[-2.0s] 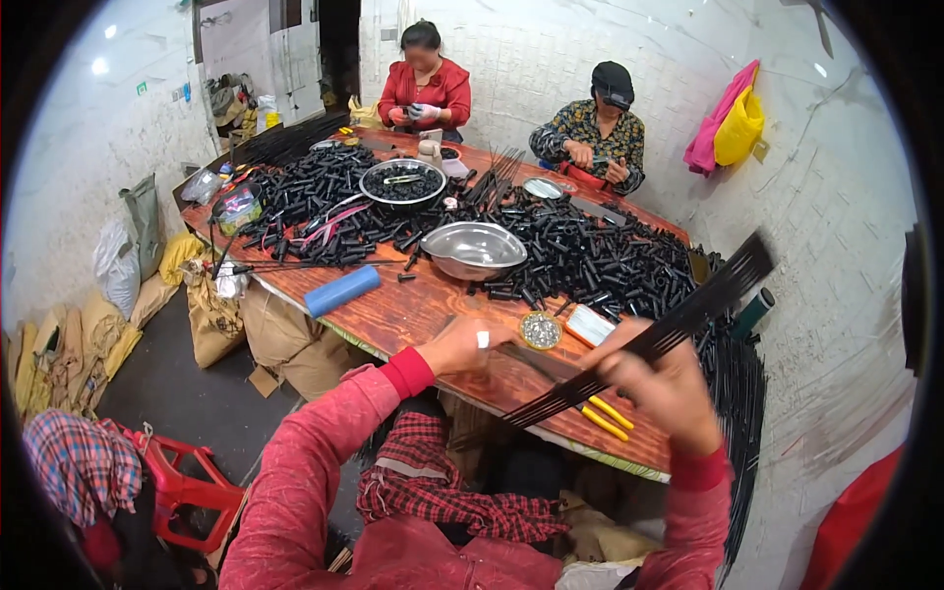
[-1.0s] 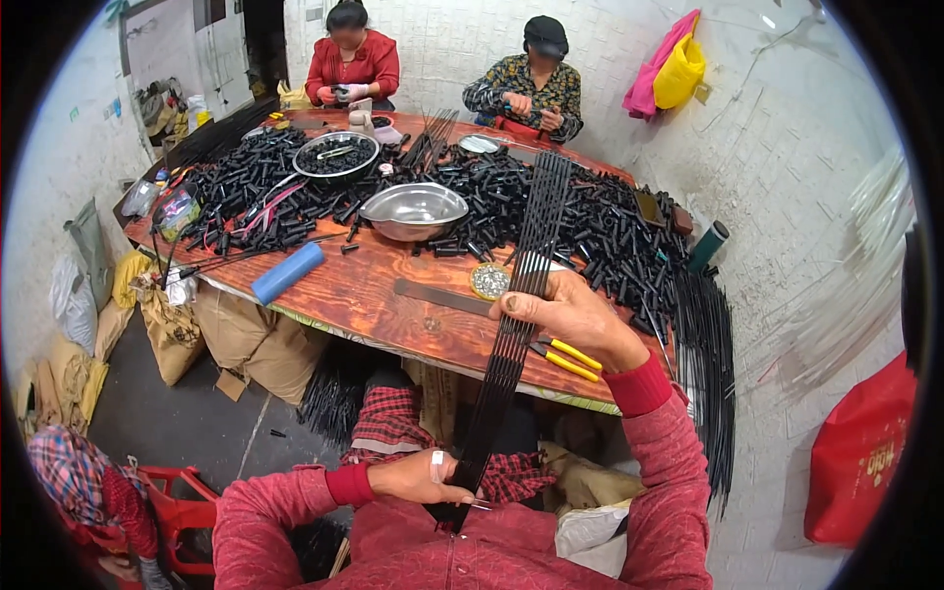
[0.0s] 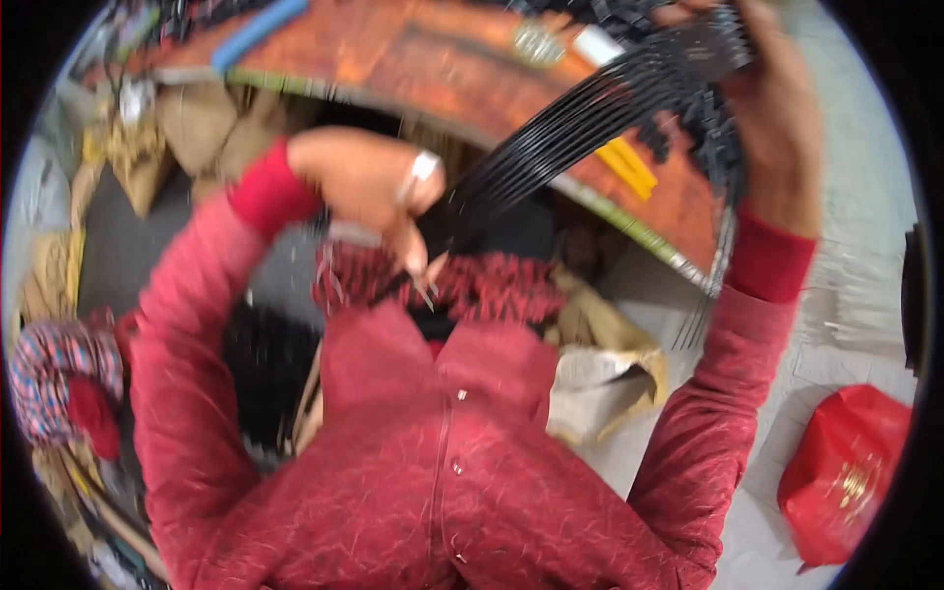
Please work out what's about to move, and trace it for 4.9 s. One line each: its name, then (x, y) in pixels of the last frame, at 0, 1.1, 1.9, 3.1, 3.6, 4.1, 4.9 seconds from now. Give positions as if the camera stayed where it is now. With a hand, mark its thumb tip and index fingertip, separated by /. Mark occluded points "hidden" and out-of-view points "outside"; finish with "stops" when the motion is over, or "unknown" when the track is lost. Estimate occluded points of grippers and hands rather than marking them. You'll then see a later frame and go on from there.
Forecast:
bundle of black umbrella ribs: (583, 125) (443, 283) (434, 328) hidden (572, 186) (566, 101) (557, 88)
left hand: (414, 280)/(392, 248) (389, 323)/(394, 324) (395, 348)/(394, 340) (505, 388)/(542, 408) (452, 315)/(463, 324) (585, 74)/(582, 61) (597, 40)/(600, 41)
right hand: outside (553, 306)/(554, 264) (448, 335)/(464, 350) unknown

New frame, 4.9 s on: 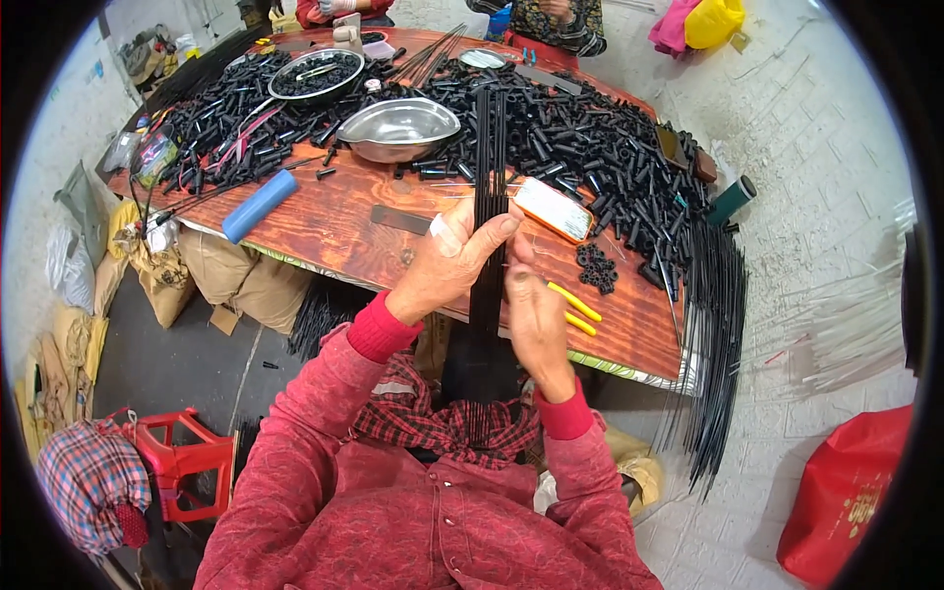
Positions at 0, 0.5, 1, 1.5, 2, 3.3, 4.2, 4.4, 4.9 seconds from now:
bundle of black umbrella ribs: (488, 265) (512, 273) (510, 278) (519, 285) (511, 390) (509, 471) (506, 469) (511, 471) (503, 467)
left hand: (511, 218)/(519, 213) (532, 228)/(542, 233) (533, 237)/(555, 244) (529, 217)/(566, 248) (540, 254)/(552, 259) (544, 358)/(559, 365) (538, 356)/(545, 348) (542, 346)/(563, 341) (496, 296)/(524, 301)
right hand: (517, 266)/(499, 280) (501, 168)/(498, 180) (502, 176)/(498, 189) (517, 174)/(506, 179) (636, 373)/(615, 354) (613, 327)/(585, 339) (549, 373)/(545, 362) (512, 373)/(500, 365) (510, 360)/(485, 359)

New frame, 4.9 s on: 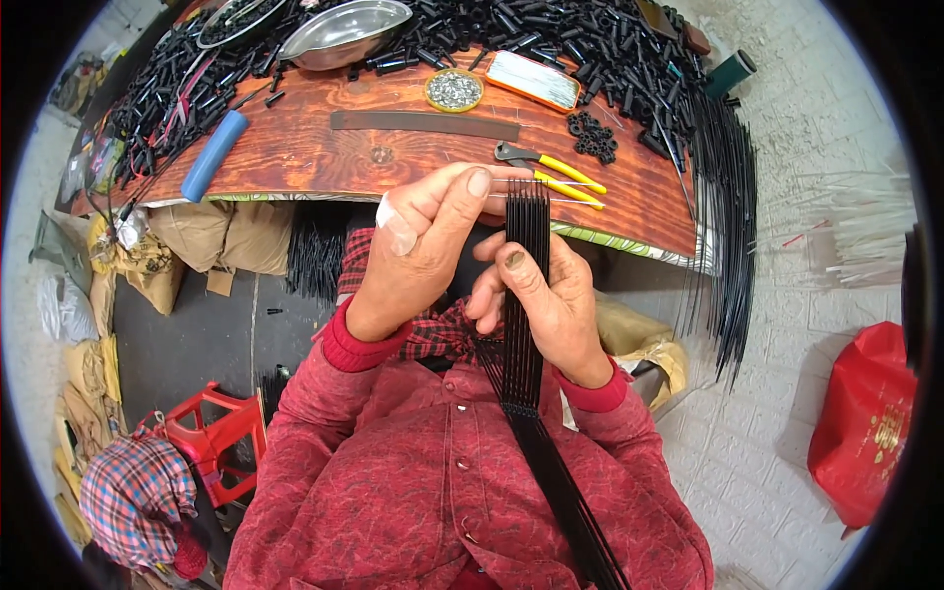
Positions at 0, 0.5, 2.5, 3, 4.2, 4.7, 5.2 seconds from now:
bundle of black umbrella ribs: (521, 376) (521, 387) (556, 332) (580, 347) (593, 345) stops
left hand: (479, 170)/(516, 174) (490, 185)/(523, 183) (510, 61)/(518, 60) (576, 93)/(589, 97) (606, 91)/(599, 74) (603, 85)/(594, 74) (585, 100)/(580, 83)
right hand: (509, 245)/(481, 249) (540, 237)/(501, 240) (550, 217)/(542, 227) (578, 234)/(569, 247) (589, 239)/(577, 245) stops

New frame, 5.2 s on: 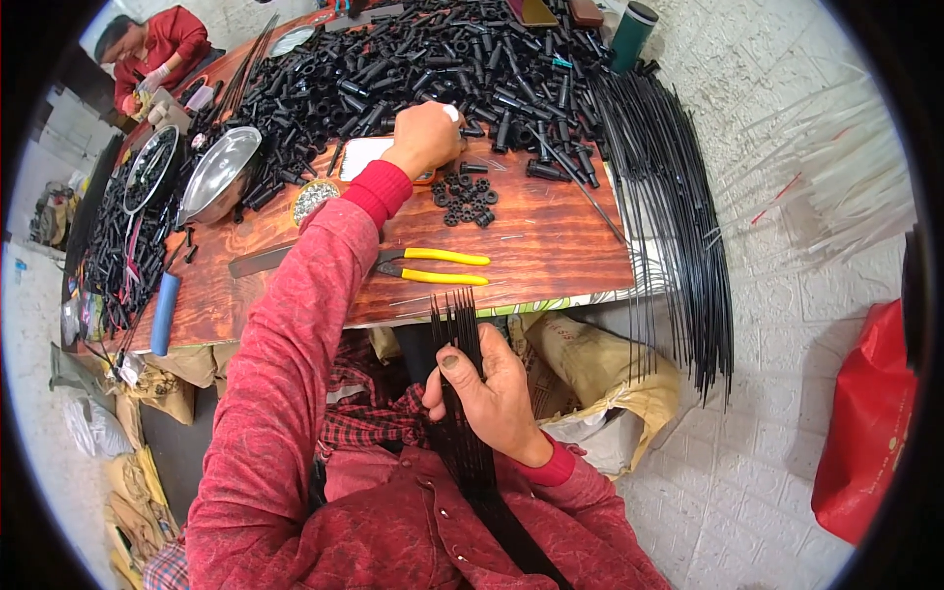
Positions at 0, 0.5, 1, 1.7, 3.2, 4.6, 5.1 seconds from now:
bundle of black umbrella ribs: (474, 460) (472, 464) (435, 489) (407, 503) (410, 490) (404, 495) (401, 498)
long black plastic umbrella runner: hidden (425, 125) (320, 275) (295, 324) (287, 347) (270, 362) (266, 358)
short black plastic umbrella top notch: (475, 121) (474, 127) (366, 278) (337, 322) (339, 322) (315, 328) (311, 331)
left hand: (467, 146)/(459, 127) (460, 122)/(480, 112) (352, 286)/(369, 251) (328, 335)/(347, 327) (328, 357)/(347, 325) (312, 352)/(320, 320) (307, 354)/(314, 324)
right hand: (446, 350)/(446, 357) (444, 355)/(445, 359) (414, 371)/(419, 372) (366, 384)/(373, 379) (359, 379)/(367, 367) (336, 387)/(344, 381) (335, 386)/(336, 382)

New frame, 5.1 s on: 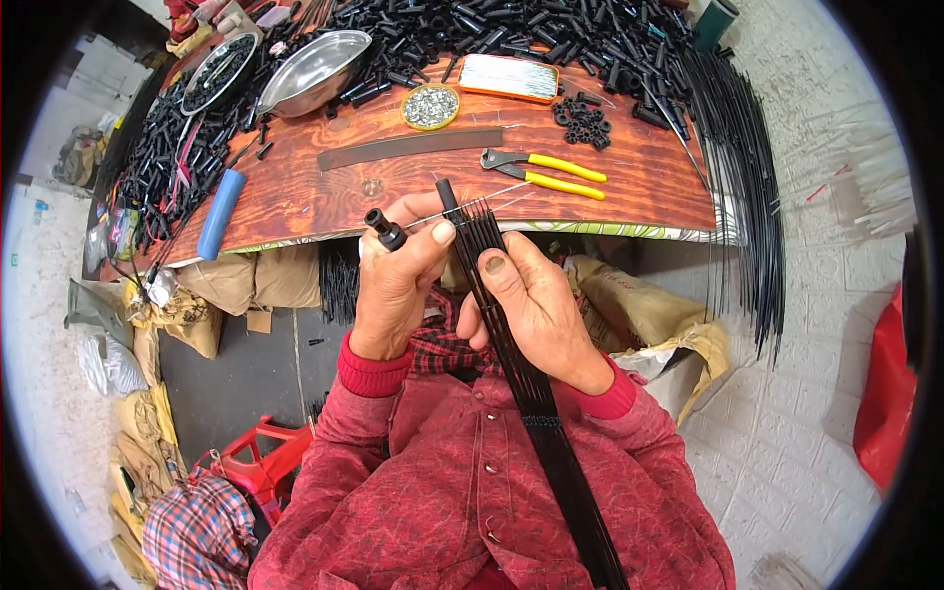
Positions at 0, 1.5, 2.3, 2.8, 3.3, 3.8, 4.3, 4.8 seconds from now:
long black plastic umbrella runner: (385, 229) (372, 231) (399, 228) (372, 179) (386, 221) (391, 213) (400, 217) (388, 181)
left hand: (445, 223)/(449, 197) (423, 236)/(436, 220) (448, 234)/(460, 215) (384, 192)/(405, 181) (426, 233)/(408, 239) (438, 232)/(402, 239) (446, 229)/(415, 239) (405, 197)/(426, 187)
right hand: (491, 250)/(466, 262) (479, 241)/(450, 255) (481, 236)/(445, 228) (491, 227)/(461, 227) (476, 236)/(445, 230) (471, 243)/(447, 234) (473, 245)/(452, 230) (476, 236)/(450, 224)

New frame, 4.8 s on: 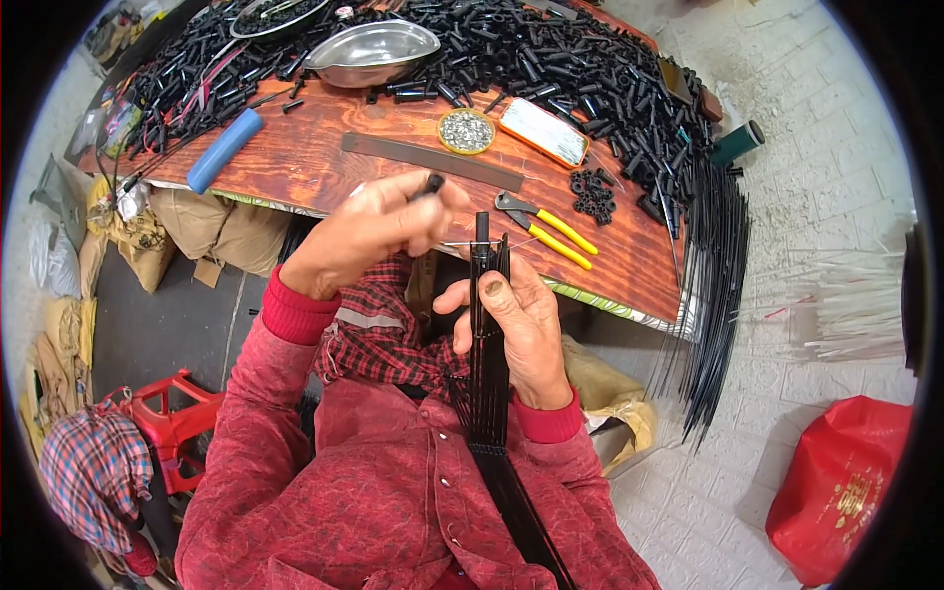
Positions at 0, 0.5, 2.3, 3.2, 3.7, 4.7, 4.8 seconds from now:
long black plastic umbrella runner: (426, 189) (440, 171) (438, 186) (434, 196) stops
short black plastic umbrella top notch: (482, 235) (458, 235) (450, 246) (448, 251) (445, 251) hidden hidden
left hand: (440, 211)/(455, 207) (434, 144)/(474, 147) (447, 208)/(459, 207) (434, 203)/(458, 202) (436, 202)/(440, 209) (436, 215)/(449, 209) (434, 216)/(450, 210)
right hand: (492, 270)/(465, 249) (471, 270)/(444, 251) (462, 268)/(436, 253) (460, 266)/(434, 250) stops

